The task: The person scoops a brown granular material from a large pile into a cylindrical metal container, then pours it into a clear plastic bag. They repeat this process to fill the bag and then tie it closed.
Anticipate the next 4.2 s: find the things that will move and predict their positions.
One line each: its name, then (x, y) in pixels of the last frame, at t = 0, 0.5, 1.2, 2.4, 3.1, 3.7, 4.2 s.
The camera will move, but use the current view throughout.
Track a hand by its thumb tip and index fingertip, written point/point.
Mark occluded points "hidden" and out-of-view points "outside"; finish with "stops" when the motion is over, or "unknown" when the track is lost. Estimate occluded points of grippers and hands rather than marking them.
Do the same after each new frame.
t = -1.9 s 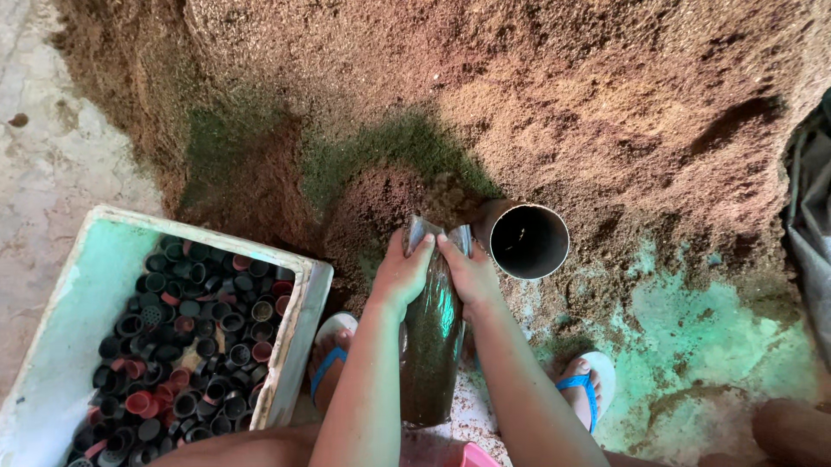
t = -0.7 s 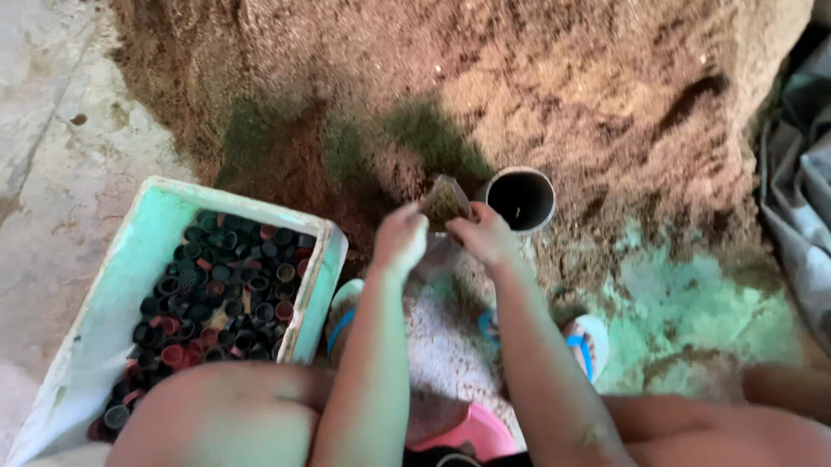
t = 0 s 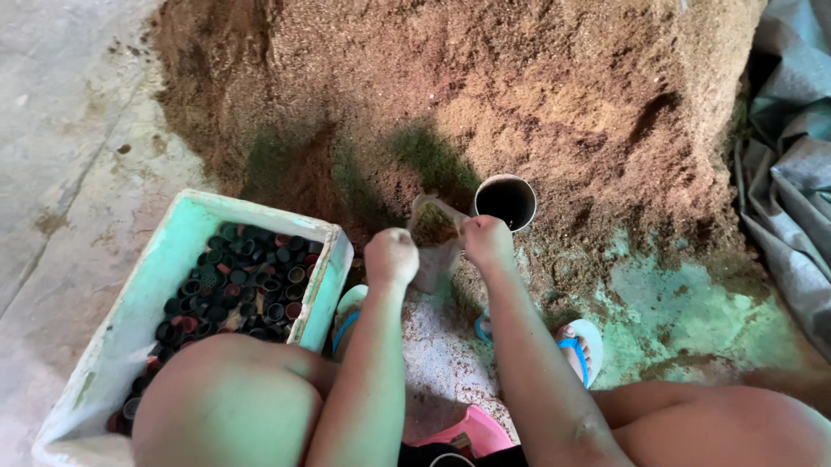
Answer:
clear plastic bag of brown granular material: (435, 246) (451, 249) (438, 256) (454, 254) (443, 259) (435, 253) (443, 250)
left hand: (403, 238)/(413, 241) (439, 244)/(441, 234) (423, 239)/(411, 227) (442, 238)/(448, 236) (428, 238)/(435, 234) (434, 253)/(427, 212) (431, 225)/(437, 232)
right hand: (466, 222)/(463, 229) (488, 251)/(492, 256) (449, 247)/(471, 262) (467, 246)/(481, 247) (441, 247)/(443, 233) (449, 233)/(450, 241) (450, 224)/(449, 228)

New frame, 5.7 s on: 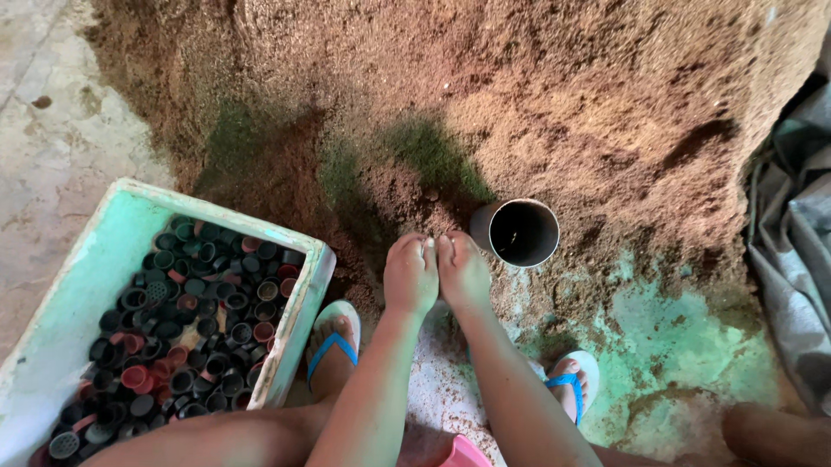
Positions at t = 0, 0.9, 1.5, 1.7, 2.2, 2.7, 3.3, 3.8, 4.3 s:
clear plastic bag of brown granular material: (436, 270) (426, 240) (440, 258) (442, 263) (448, 265) (446, 267) (441, 266) (425, 259) (435, 269)
left hand: (429, 239)/(428, 251) (423, 221)/(413, 235) (432, 231)/(430, 240) (432, 240)/(432, 238) (436, 272)/(437, 226) (434, 261)/(433, 263) (437, 260)/(432, 269) (422, 275)/(417, 233) (427, 261)/(427, 272)
right hand: (441, 237)/(444, 236) (429, 216)/(432, 226) (446, 230)/(439, 229) (457, 241)/(451, 234) (452, 300)/(474, 224) (442, 301)/(459, 229) (422, 302)/(441, 226) (412, 297)/(424, 236) (423, 281)/(427, 233)

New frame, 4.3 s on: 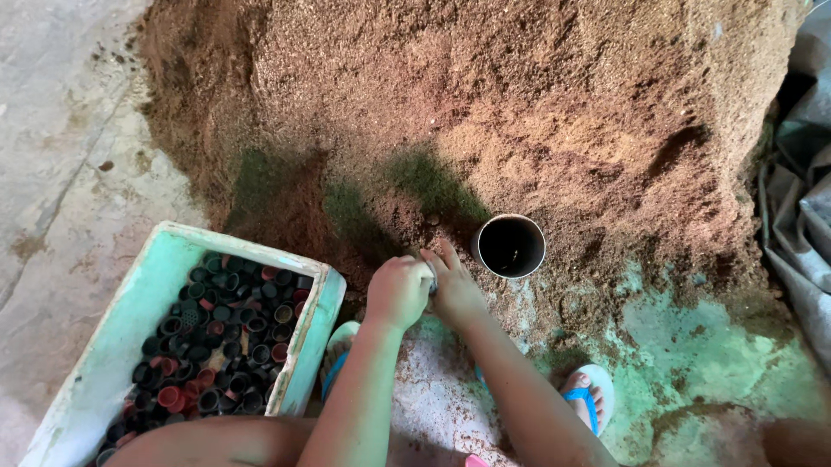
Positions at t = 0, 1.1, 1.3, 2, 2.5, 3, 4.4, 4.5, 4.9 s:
clear plastic bag of brown granular material: (432, 285) (426, 282) (429, 283) hidden hidden (412, 282) (431, 276) (432, 279) (432, 287)
left hand: (422, 277)/(422, 288) (410, 280)/(411, 277) (414, 275)/(414, 286) (432, 270)/(427, 253) (445, 276)/(443, 269) (393, 247)/(391, 260) (425, 307)/(426, 245) (419, 282)/(429, 254) (415, 278)/(420, 275)
right hand: (424, 298)/(425, 254) (412, 296)/(414, 255) (417, 298)/(416, 253) (428, 284)/(422, 247) (432, 279)/(426, 250) (417, 273)/(412, 261) (428, 295)/(436, 254) stops

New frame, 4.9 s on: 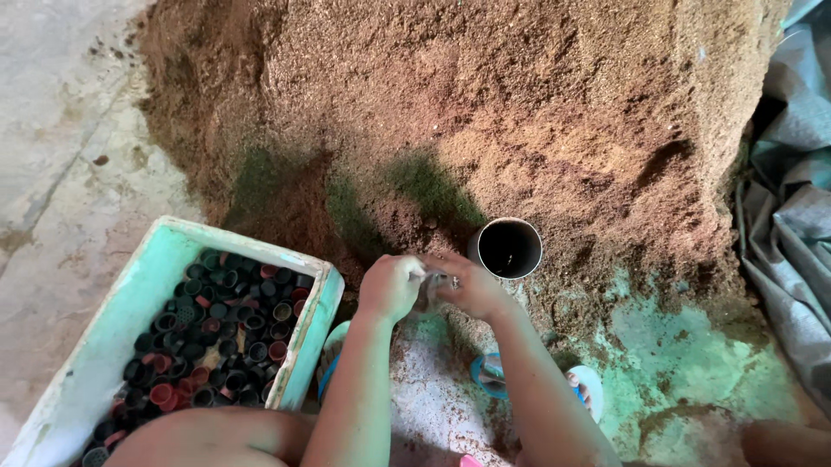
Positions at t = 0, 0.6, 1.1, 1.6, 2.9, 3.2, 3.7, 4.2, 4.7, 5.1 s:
clear plastic bag of brown granular material: (434, 285) (441, 286) (435, 282) (427, 279) (423, 280) (409, 259) (414, 263) (426, 278) (437, 285) (436, 284)
left hand: (417, 277)/(422, 275) (426, 286)/(429, 287) (430, 278)/(440, 271) (415, 277)/(418, 271) (405, 232)/(406, 239) (368, 258)/(373, 264) (385, 257)/(394, 256) (433, 299)/(425, 259) (425, 280)/(429, 278) (420, 276)/(426, 276)
right hand: (435, 292)/(422, 258) (446, 299)/(448, 257) (426, 294)/(421, 272) (410, 295)/(414, 259) (419, 280)/(412, 261) (421, 237)/(414, 237) (415, 256)/(416, 241) (422, 295)/(432, 274) (453, 286)/(453, 278) (462, 283)/(458, 275)

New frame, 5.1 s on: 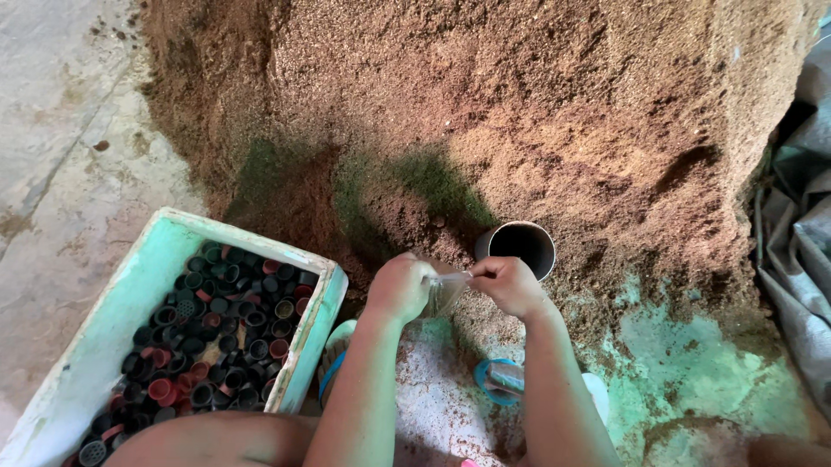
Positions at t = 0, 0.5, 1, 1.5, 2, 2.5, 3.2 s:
clear plastic bag of brown granular material: (445, 289) (440, 285) (425, 284) (409, 283) (410, 280) (423, 282) (423, 282)
left hand: (428, 278)/(434, 278) (428, 275)/(435, 282) (440, 280)/(441, 274) (387, 233)/(382, 245) (378, 250)/(395, 278) (441, 224)/(433, 245) (265, 266)/(273, 265)
right hand: (471, 287)/(467, 278) (412, 307)/(417, 258) (414, 295)/(415, 270) (419, 261)/(416, 254) (416, 269)/(415, 257) (441, 251)/(436, 255) (306, 281)/(300, 279)

